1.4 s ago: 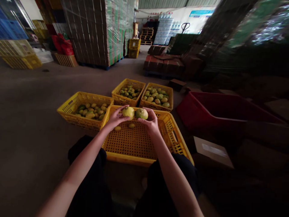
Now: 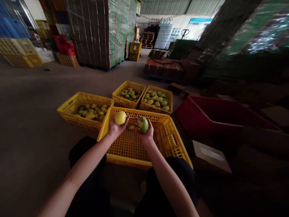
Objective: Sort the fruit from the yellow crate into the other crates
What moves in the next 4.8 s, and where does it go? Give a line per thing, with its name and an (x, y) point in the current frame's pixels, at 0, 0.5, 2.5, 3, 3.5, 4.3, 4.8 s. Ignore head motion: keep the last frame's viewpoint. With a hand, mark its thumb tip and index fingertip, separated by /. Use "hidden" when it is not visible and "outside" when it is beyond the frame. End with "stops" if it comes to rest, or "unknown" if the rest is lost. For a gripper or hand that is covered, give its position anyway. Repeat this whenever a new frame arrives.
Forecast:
yellow lemon: (120, 118) (121, 119) (114, 122) (116, 128) (145, 123) hidden hidden
left hand: (119, 115)/(124, 110) (118, 114)/(123, 109) (112, 118)/(115, 115) (115, 124)/(119, 123) (145, 117)/(148, 121) (120, 128)/(120, 130) (122, 132)/(121, 130)

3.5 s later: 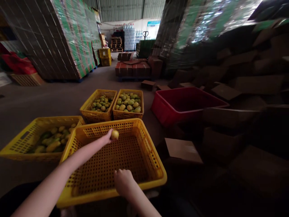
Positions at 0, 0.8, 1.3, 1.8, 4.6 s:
yellow lemon: (93, 148) (93, 148) (93, 148) (96, 154) (72, 141)
yellow plastic crate: (113, 160) (113, 157) (113, 158) (116, 157) (106, 160)
left hand: (113, 129)/(118, 131) (90, 148)/(92, 150) (98, 150)/(98, 147) (97, 149)/(98, 149) (70, 135)/(78, 136)
right hand: (119, 183)/(117, 178) (118, 181)/(116, 178) (118, 177)/(115, 174) (114, 172)/(112, 170) unknown

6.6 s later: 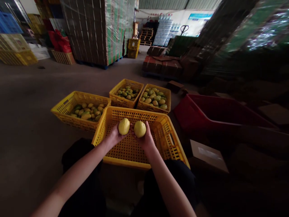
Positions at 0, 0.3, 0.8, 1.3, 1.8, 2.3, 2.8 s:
yellow lemon: (124, 127) (122, 128) (123, 140) (122, 123) (121, 127) (122, 142) (122, 127)
greenish-yellow lemon: (140, 129) (140, 132) (141, 142) (140, 127) (143, 131) (143, 144) (140, 130)
left hand: (122, 121)/(127, 121) (123, 119)/(126, 121) (127, 131)/(130, 138) (120, 119)/(126, 117) (120, 117)/(124, 118) (129, 133)/(129, 141) (121, 120)/(127, 119)
right hand: (144, 119)/(137, 123) (142, 121)/(137, 126) (141, 130)/(136, 136) (143, 121)/(139, 120) (145, 122)/(142, 123) (143, 134)/(140, 139) (143, 123)/(139, 121)

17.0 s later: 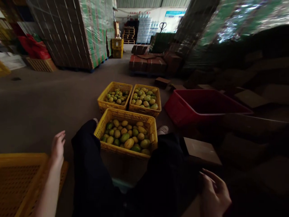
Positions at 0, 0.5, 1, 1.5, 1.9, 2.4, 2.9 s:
large bumpy green lemon: (125, 138) (125, 138) (119, 126) (112, 111) (109, 112) (107, 112) (120, 115)
golden-yellow lemon: (135, 140) (135, 140) (135, 140) (135, 140) (136, 139) (131, 120) (141, 117)
left hand: (63, 134)/(67, 131) (128, 135)/(127, 136) unknown

